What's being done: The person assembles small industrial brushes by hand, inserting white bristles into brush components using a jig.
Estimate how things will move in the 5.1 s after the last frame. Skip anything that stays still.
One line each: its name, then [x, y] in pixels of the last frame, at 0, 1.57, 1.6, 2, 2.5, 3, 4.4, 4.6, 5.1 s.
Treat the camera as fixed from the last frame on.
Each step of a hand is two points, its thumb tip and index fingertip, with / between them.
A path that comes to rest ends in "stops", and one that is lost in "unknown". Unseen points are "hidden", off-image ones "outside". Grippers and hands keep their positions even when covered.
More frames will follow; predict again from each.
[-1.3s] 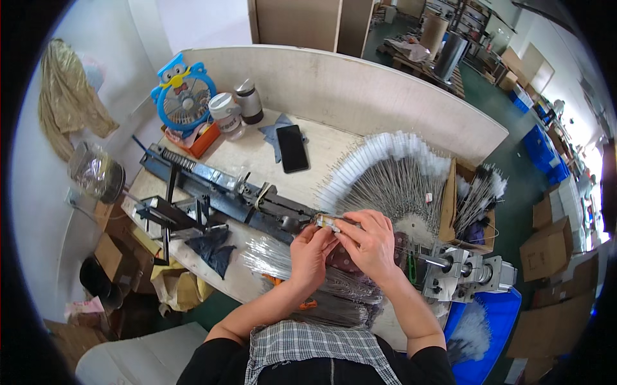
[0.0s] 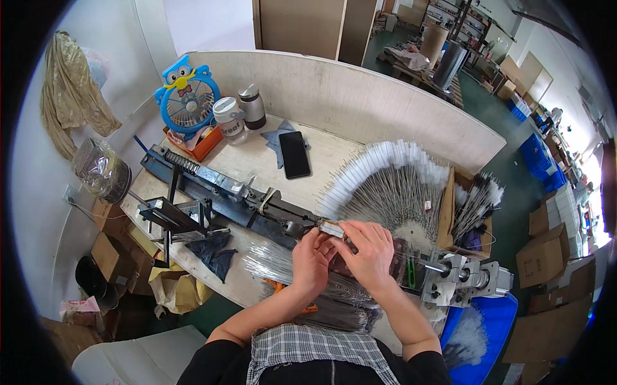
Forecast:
white-wrapped jig lever handle: hidden [313, 258] [313, 258] [309, 243] [296, 240] [296, 240] [313, 256] [313, 256] [305, 253]
brass bristle clip: [332, 226] [326, 242] [326, 242] [326, 242] [326, 242] [326, 242] [326, 242] [326, 242] [334, 254]
wire-stem brush: [405, 254] [405, 254] [405, 254] [405, 254] [368, 249] [371, 236] hidden hidden hidden
wire-stem brush: hidden hidden hidden [366, 290] [424, 240] [403, 207] [379, 247] [395, 252] [395, 252]
left hand: [313, 230]/[325, 228] [216, 254]/[224, 251] [236, 256]/[244, 251] [299, 226]/[322, 238] [409, 278]/[413, 265] [401, 264]/[404, 259] [313, 253]/[306, 257] [319, 249]/[319, 247] [259, 233]/[259, 234]
right hand: [339, 241]/[345, 224] [377, 290]/[378, 286] [377, 290]/[378, 286] [391, 296]/[389, 289] [446, 254]/[443, 244] [423, 241]/[425, 239] [324, 227]/[326, 225] [348, 245]/[350, 238] [331, 260]/[333, 249]

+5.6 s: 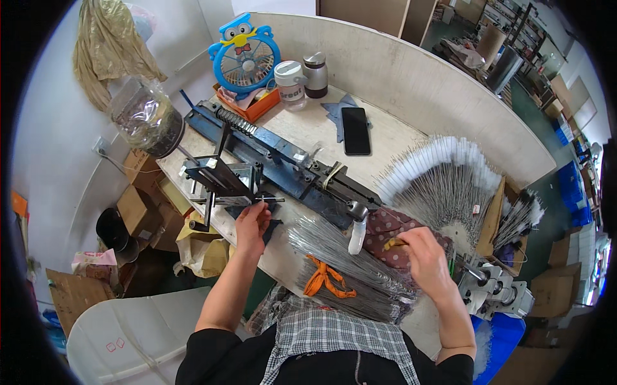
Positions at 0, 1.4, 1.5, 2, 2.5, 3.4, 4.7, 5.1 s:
brass bristle clip: [393, 243] [389, 223] [396, 218] [386, 209] [382, 209] [386, 213] [377, 225] [377, 225]
white bristle tuft: hidden [390, 214] [394, 214] [403, 212] [399, 213] [404, 218] [416, 224] [416, 224]
left hand: [261, 203]/[264, 206] [371, 212]/[386, 227] [368, 208]/[387, 221] [380, 218]/[383, 219] [379, 218]/[380, 217] [377, 216]/[382, 217] [357, 239]/[360, 229] [176, 204]/[184, 209]
right hand: [406, 251]/[403, 237] [396, 219]/[395, 216] [394, 222]/[397, 215] [392, 226]/[394, 213] [393, 230]/[395, 214] [394, 227]/[400, 213] [391, 272]/[396, 260] [394, 274]/[392, 270]

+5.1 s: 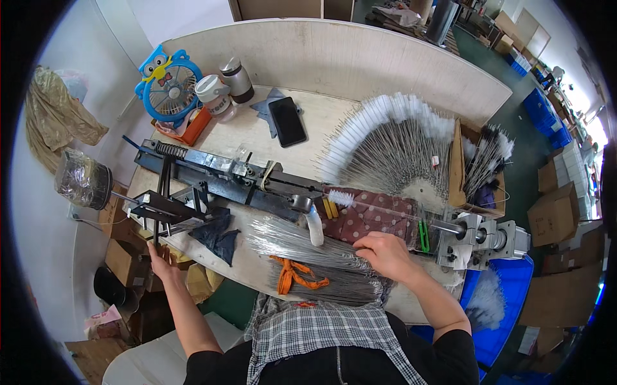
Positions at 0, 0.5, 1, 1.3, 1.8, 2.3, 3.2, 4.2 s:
white-wrapped jig lever handle: [315, 228] [315, 228] [315, 228] [315, 228] [315, 228] [286, 218] [306, 223] [304, 224]
brass bristle clip: [330, 208] [330, 208] [330, 208] [330, 208] [330, 208] hidden hidden [369, 202]
wire-stem brush: [373, 207] [373, 207] [373, 207] [365, 218] hidden hidden hidden hidden
wire-stem brush: hidden hidden [434, 194] [418, 137] [377, 204] [388, 213] [410, 217] [410, 217]
white bristle tuft: [340, 198] [340, 198] [340, 198] [344, 216] hidden hidden hidden hidden
left hand: [148, 241]/[157, 243] [294, 226]/[299, 217] [304, 227]/[323, 245] [416, 221]/[418, 213] [365, 234]/[369, 225] [273, 204]/[298, 217] [311, 226]/[295, 221] [354, 213]/[360, 214]
right hand: [362, 251]/[359, 247] [380, 255]/[376, 247] [460, 215]/[457, 206] [435, 193]/[430, 183] [407, 219]/[411, 214] [318, 195]/[321, 193] [329, 222]/[333, 213] [380, 204]/[381, 195]

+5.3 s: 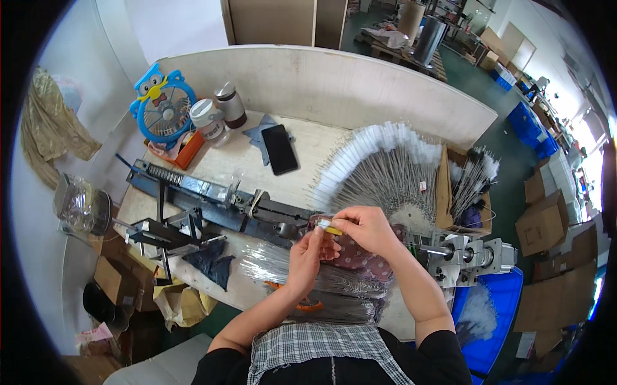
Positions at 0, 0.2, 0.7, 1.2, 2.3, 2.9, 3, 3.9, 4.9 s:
white bristle tuft: [323, 224] [325, 227] [324, 223] [324, 228] [328, 228] [328, 229] [328, 228] [337, 229] [337, 229]
left hand: [321, 228]/[334, 236] [307, 225]/[329, 227] [320, 231]/[323, 226] [318, 230]/[323, 227] [323, 232]/[325, 224] [321, 230]/[325, 225] [320, 229]/[324, 224] [298, 230]/[325, 225] [179, 267]/[187, 263]
right hand: [339, 223]/[339, 220] [340, 228]/[342, 219] [336, 235]/[334, 222] [335, 238]/[331, 224] [340, 237]/[338, 221] [338, 237]/[336, 223] [338, 237]/[338, 224] [357, 246]/[358, 237] [385, 280]/[387, 277]

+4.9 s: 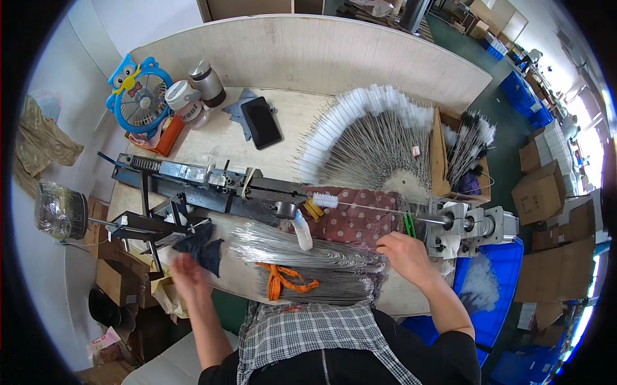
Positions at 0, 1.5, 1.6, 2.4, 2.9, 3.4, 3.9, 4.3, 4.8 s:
white-wrapped jig lever handle: [302, 231] hidden hidden [299, 231] [285, 222] stops
brass bristle clip: [313, 209] [313, 209] [313, 209] [313, 209] [307, 208] [313, 227] [343, 192] [361, 210] [316, 196]
wire-stem brush: [362, 206] [336, 171] hidden hidden hidden hidden hidden hidden hidden
wire-stem brush: hidden [400, 200] [383, 198] [370, 208] [394, 220] stops
white bristle tuft: hidden hidden hidden hidden hidden hidden [326, 207] [347, 200] [309, 195]
left hand: [170, 259]/[177, 254] [378, 198]/[384, 186] [367, 230]/[371, 217] [296, 223]/[285, 238] [299, 230]/[291, 233] [193, 229]/[202, 231] [323, 215]/[332, 218] [343, 207]/[350, 207] [306, 200]/[315, 205]
right hand: [380, 252]/[381, 248] [407, 207]/[406, 202] [397, 214]/[399, 209] [302, 201]/[304, 197] [313, 213]/[314, 205] [317, 231]/[322, 222] [354, 198]/[353, 188] [370, 211]/[366, 200] [326, 195]/[326, 189]

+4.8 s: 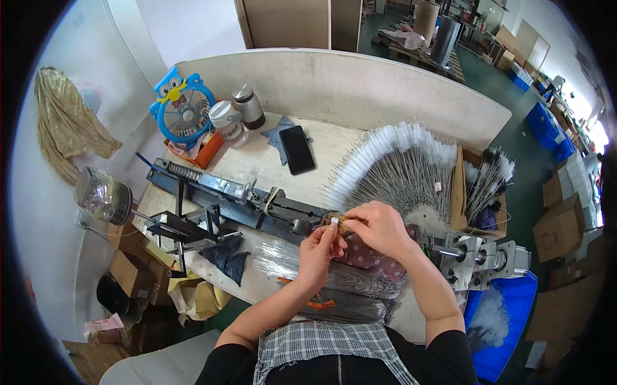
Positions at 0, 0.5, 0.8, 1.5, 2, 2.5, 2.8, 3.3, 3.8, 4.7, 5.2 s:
white-wrapped jig lever handle: [314, 246] [314, 246] [314, 246] [314, 246] [314, 246] [314, 246] [314, 246] [314, 246] [314, 246] [314, 246] [290, 238]
left hand: [331, 224]/[339, 230] [314, 220]/[333, 219] [328, 227]/[333, 225] [331, 225]/[334, 225] [322, 226]/[335, 223] [332, 228]/[333, 226] [332, 228]/[334, 223] [304, 224]/[333, 220] [322, 239]/[329, 231] [253, 258]/[259, 257] [280, 223]/[301, 236]
right hand: [349, 221]/[350, 216] [333, 230]/[337, 215] [341, 230]/[341, 216] [344, 234]/[343, 217] [341, 232]/[339, 218] [348, 234]/[347, 222] [348, 233]/[347, 221] [360, 235]/[362, 226] [376, 251]/[376, 243] [397, 284]/[396, 278] [432, 283]/[431, 278]

